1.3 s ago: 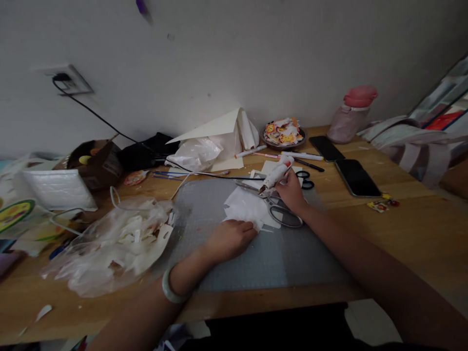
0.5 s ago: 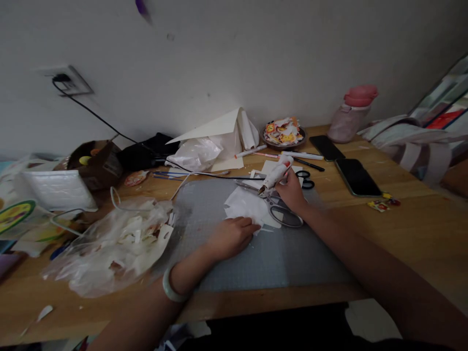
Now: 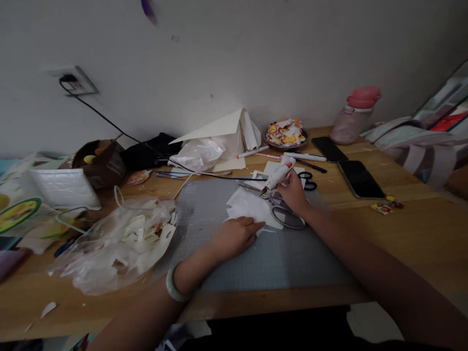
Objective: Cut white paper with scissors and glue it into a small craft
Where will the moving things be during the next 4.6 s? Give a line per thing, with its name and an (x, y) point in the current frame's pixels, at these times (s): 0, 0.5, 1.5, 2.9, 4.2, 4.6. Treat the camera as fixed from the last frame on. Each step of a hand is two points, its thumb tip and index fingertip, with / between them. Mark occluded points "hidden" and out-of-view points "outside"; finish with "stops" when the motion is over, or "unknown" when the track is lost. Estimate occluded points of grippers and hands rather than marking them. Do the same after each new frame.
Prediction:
white hot glue gun: (279, 175) (279, 175) (279, 175) (258, 156) (258, 163) (258, 163)
left hand: (254, 234)/(264, 225) (254, 232)/(259, 225) (253, 229)/(253, 228) (236, 210)/(227, 205) (240, 206)/(240, 199) (237, 215)/(245, 200)
right hand: (275, 182)/(278, 173) (276, 183)/(278, 173) (276, 183)/(278, 174) (259, 164)/(267, 162) (258, 223)/(262, 218) (254, 232)/(258, 214)

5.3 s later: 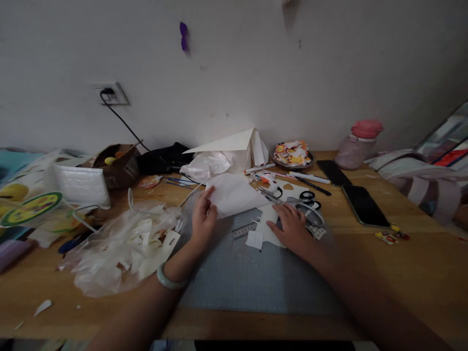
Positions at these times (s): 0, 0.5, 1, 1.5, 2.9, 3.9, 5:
thin white paper sheet: (234, 195) (234, 209) (237, 211) (237, 213) (239, 217) stops
left hand: (214, 208)/(215, 189) (212, 210)/(199, 188) (243, 223)/(244, 213) (259, 241)/(260, 216) (254, 227)/(259, 230) (255, 229)/(255, 231) (252, 226)/(253, 223)
right hand: (270, 221)/(270, 206) (272, 216)/(271, 203) (272, 213)/(265, 210) (269, 218)/(273, 213) (254, 240)/(257, 243) (259, 239)/(257, 245) (261, 231)/(255, 238)

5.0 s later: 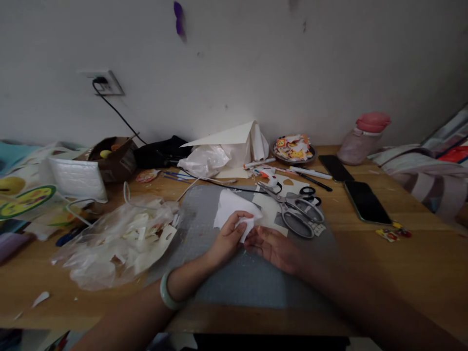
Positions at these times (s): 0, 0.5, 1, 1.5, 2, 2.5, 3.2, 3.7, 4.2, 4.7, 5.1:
right hand: (258, 227)/(252, 234) (256, 226)/(255, 233) (263, 221)/(265, 228) (256, 226)/(257, 231) (276, 208)/(279, 215) (255, 231)/(259, 239) (260, 224)/(263, 235) (264, 220)/(267, 231) (260, 226)/(262, 238) (255, 231)/(260, 244) (251, 239)/(256, 248)

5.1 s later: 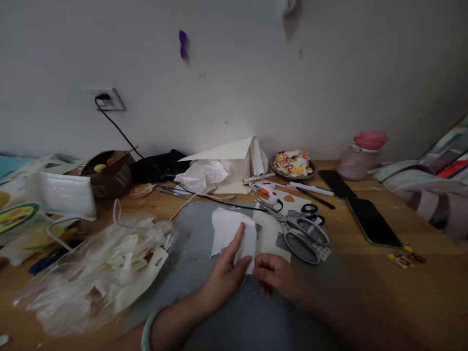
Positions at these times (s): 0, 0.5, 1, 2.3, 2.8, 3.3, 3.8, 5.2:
left hand: (251, 256)/(242, 226) (250, 259)/(251, 234) (253, 261)/(254, 234) (247, 265)/(257, 238) (249, 251)/(256, 239) (247, 251)/(255, 239) (246, 251)/(253, 239) (256, 261)/(255, 266)
right hand: (251, 267)/(257, 276) (262, 245)/(264, 253) (269, 238)/(272, 249) (265, 247)/(270, 256) (268, 241)/(271, 249) (261, 249)/(266, 257) (264, 252)/(262, 247) (255, 261)/(262, 262)

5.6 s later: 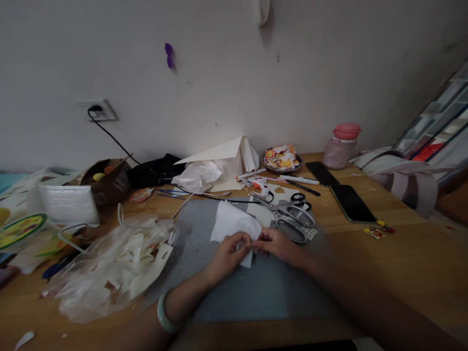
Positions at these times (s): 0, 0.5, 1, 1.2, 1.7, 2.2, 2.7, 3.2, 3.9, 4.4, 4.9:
left hand: (251, 244)/(249, 250) (250, 242)/(250, 246) (250, 242)/(249, 246) (248, 244)/(248, 248) (247, 243)/(246, 247) (249, 241)/(250, 246) (248, 244)/(248, 249) (250, 240)/(251, 245) (250, 240)/(243, 245) (243, 245)/(248, 234) unknown

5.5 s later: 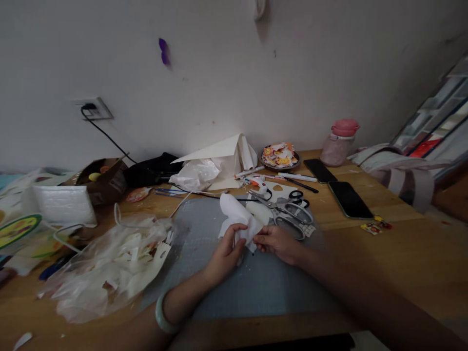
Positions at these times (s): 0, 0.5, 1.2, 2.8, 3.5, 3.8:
left hand: (246, 240)/(244, 230) (245, 241)/(238, 231) (240, 233)/(233, 221) (215, 214)/(201, 201) (221, 216)/(223, 214) (229, 224)/(240, 215)
right hand: (252, 239)/(255, 241) (254, 242)/(257, 247) (254, 238)/(258, 241) (261, 223)/(265, 230) (256, 234)/(263, 239) (252, 232)/(261, 239)

